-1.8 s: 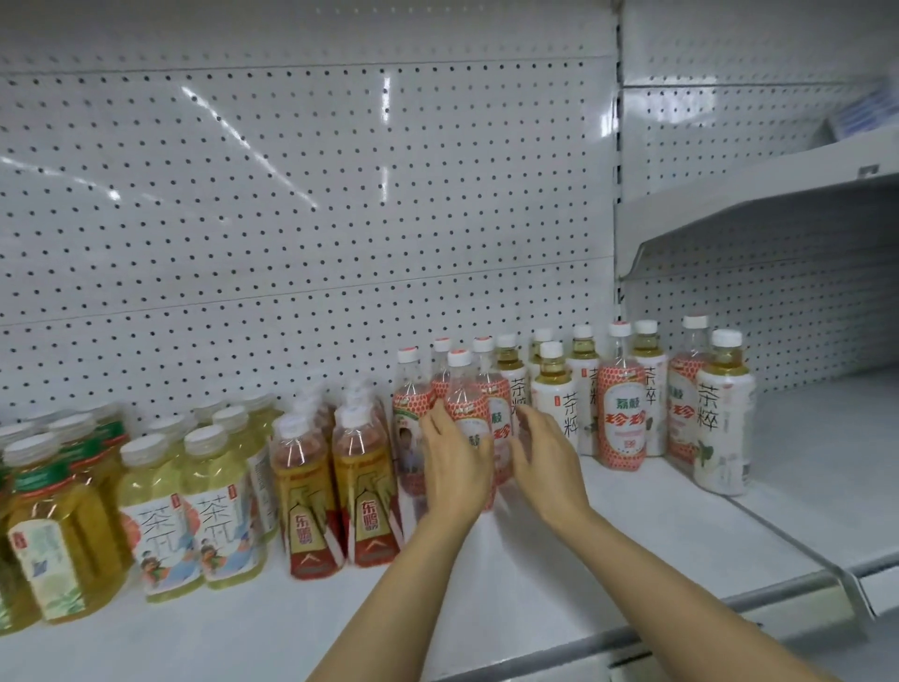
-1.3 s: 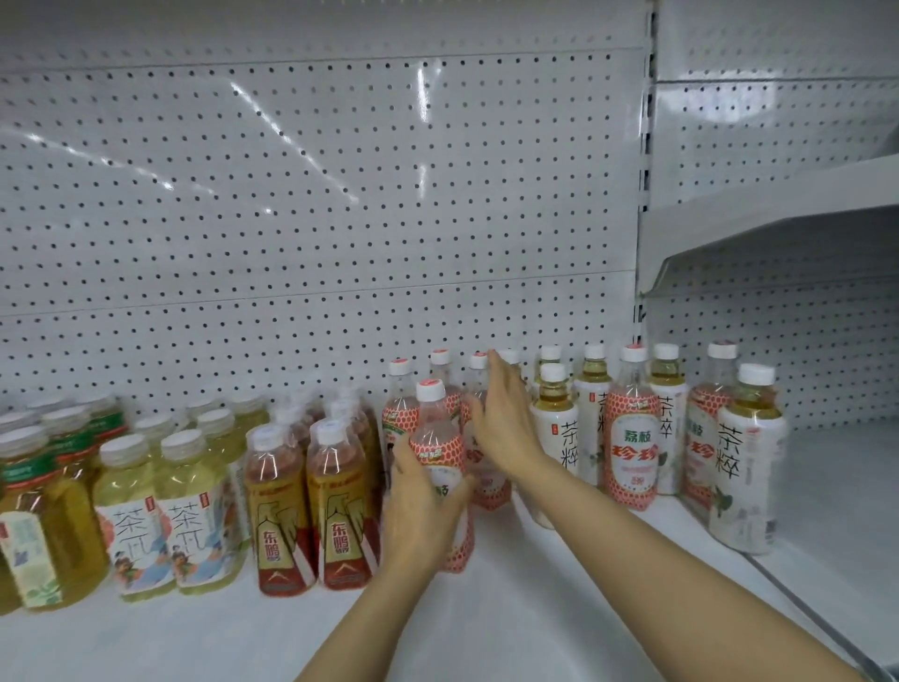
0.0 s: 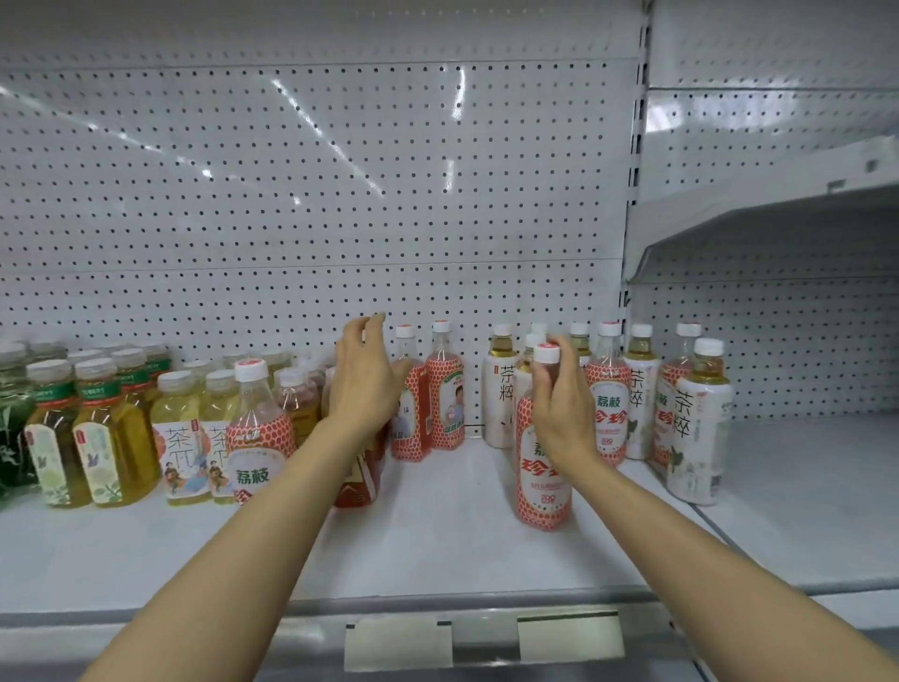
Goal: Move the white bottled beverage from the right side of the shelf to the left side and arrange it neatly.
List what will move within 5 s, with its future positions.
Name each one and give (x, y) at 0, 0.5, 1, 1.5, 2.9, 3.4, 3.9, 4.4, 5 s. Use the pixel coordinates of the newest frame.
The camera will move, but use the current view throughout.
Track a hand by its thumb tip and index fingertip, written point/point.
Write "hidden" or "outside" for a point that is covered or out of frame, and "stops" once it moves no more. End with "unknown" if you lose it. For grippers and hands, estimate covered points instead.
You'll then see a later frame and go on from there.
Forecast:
red-patterned lychee soda bottle: (258, 450) (258, 450) (258, 450) (258, 450) (258, 450) (315, 470) (411, 436) (415, 415) (412, 399)
red-patterned lychee soda bottle: (544, 447) (549, 439) (549, 439) (549, 439) (549, 439) (549, 439) (520, 437) (470, 412) (458, 397)
red-patterned lychee soda bottle: (409, 401) (408, 402) (411, 409) (410, 405) (406, 358) stops
red-patterned lychee soda bottle: (444, 392) (444, 392) (441, 389) (450, 391) (445, 356) stops
left hand: (410, 355)/(378, 312) (418, 332)/(400, 310) (407, 339)/(404, 325) (407, 342)/(400, 326) (282, 409)/(229, 379) (354, 502)/(300, 484) (444, 473)/(392, 452) (444, 443)/(386, 431) (437, 429)/(386, 419)
right hand: (537, 360)/(548, 337) (477, 316)/(493, 273) (446, 397)/(466, 372) (428, 390)/(471, 376) (449, 445)/(474, 397) (516, 491)/(590, 423) (486, 475)/(540, 445) (440, 447)/(489, 431) (434, 441)/(475, 426)

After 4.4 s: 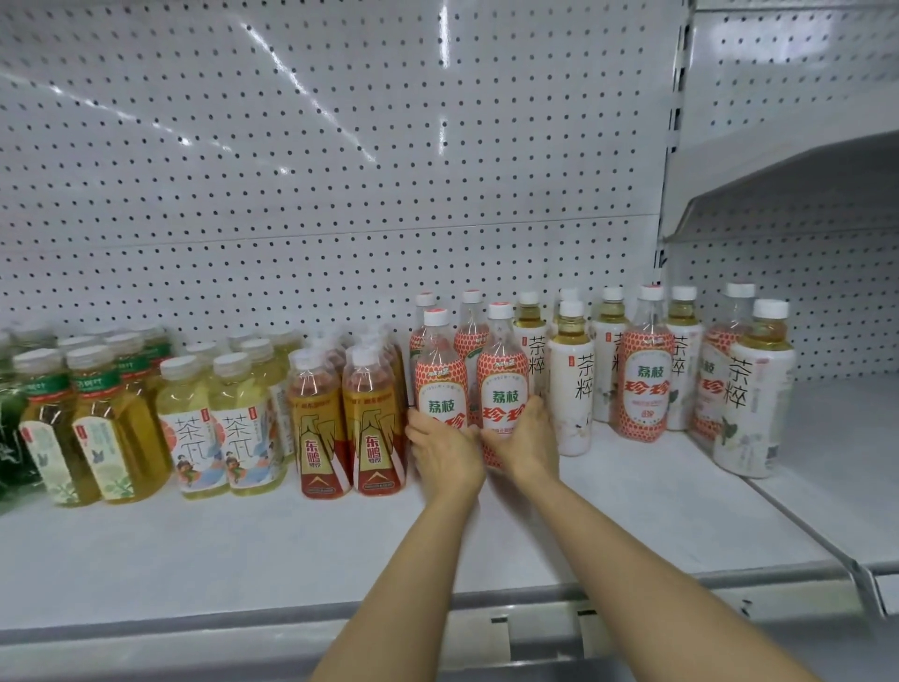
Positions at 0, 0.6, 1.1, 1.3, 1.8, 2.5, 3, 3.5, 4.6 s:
red-patterned lychee soda bottle: (441, 394) (435, 377) (434, 365) stops
red-patterned lychee soda bottle: (501, 389) (486, 373) (485, 360) stops
red-patterned lychee soda bottle: (643, 371) (643, 371) (643, 371) (643, 371) (644, 361) (654, 395) (628, 418) (523, 432) (442, 410)
red-patterned lychee soda bottle: (721, 366) (721, 366) (721, 366) (721, 366) (721, 366) (726, 348) (851, 361) (803, 425) (519, 406)
left hand: (475, 424)/(411, 412) (464, 407)/(408, 399) (513, 398)/(459, 355) (602, 404)/(571, 355) (677, 367)/(610, 346) (700, 392)/(633, 355) (661, 423)/(612, 388) (553, 438)/(506, 405) (482, 461)/(428, 447)
right hand: (471, 428)/(521, 408) (462, 420)/(504, 403) (543, 436)/(561, 410) (628, 441)/(643, 415) (815, 420)/(832, 398) (727, 326)/(723, 313) (876, 292)/(855, 295) (828, 338)/(789, 335) (487, 451)/(532, 417)

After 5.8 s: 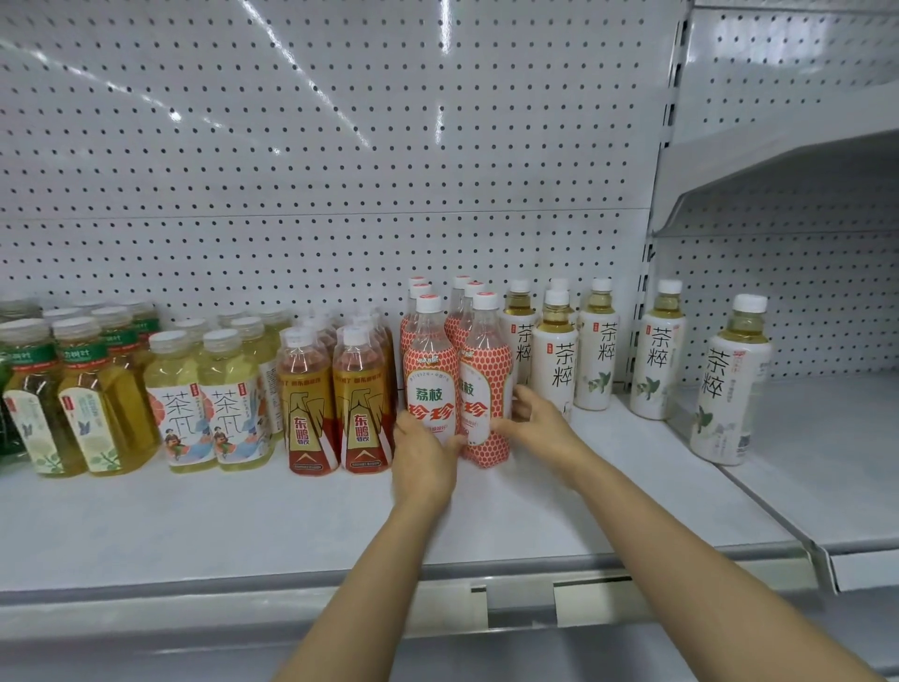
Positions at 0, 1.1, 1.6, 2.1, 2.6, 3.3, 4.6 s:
white-label tea bottle: (553, 366) (553, 366) (553, 366) (551, 366) (526, 356) (536, 355) (547, 332)
white-label tea bottle: (596, 349) (596, 349) (596, 349) (596, 349) (595, 348) (580, 356) (589, 326)
white-label tea bottle: (732, 385) (732, 385) (732, 385) (732, 385) (732, 385) (732, 385) (628, 393)
left hand: (461, 432)/(412, 413) (449, 427)/(403, 358) (535, 420)/(512, 358) (580, 395)/(522, 369) (542, 384)/(504, 359) (551, 388)/(508, 360) (658, 417)/(604, 396)
right hand: (483, 425)/(495, 391) (457, 429)/(474, 381) (550, 427)/(572, 391) (599, 402)/(612, 372) (578, 351)/(606, 328) (561, 370)/(590, 350) (676, 386)/(711, 365)

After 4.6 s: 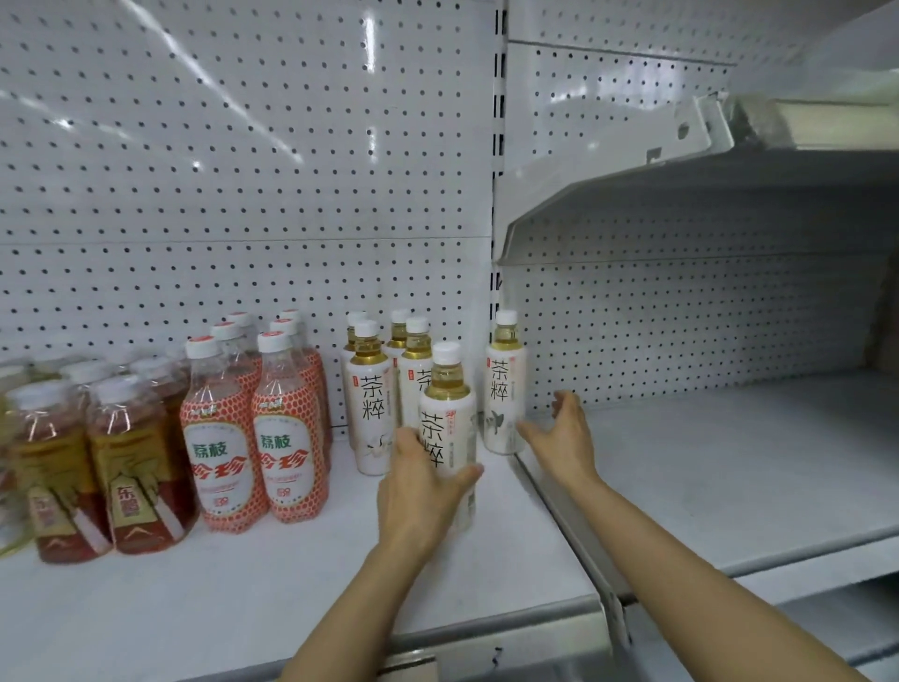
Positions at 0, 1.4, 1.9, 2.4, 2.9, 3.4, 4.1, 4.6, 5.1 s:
white-label tea bottle: (504, 387) (438, 420) (427, 415) stops
white-label tea bottle: (448, 436) (375, 418) stops
left hand: (479, 460)/(427, 439) (396, 463)/(359, 437) (397, 460)/(351, 432) (387, 468)/(362, 391) (312, 488)/(322, 410) (233, 474)/(236, 402) (67, 525)/(56, 432) (10, 559)/outside outside
right hand: (516, 420)/(554, 394) (415, 456)/(444, 416) (407, 455)/(435, 413) (429, 455)/(454, 384) (406, 490)/(410, 414) (300, 509)/(290, 420) (158, 507)/(125, 438) (107, 539)/(80, 461) outside

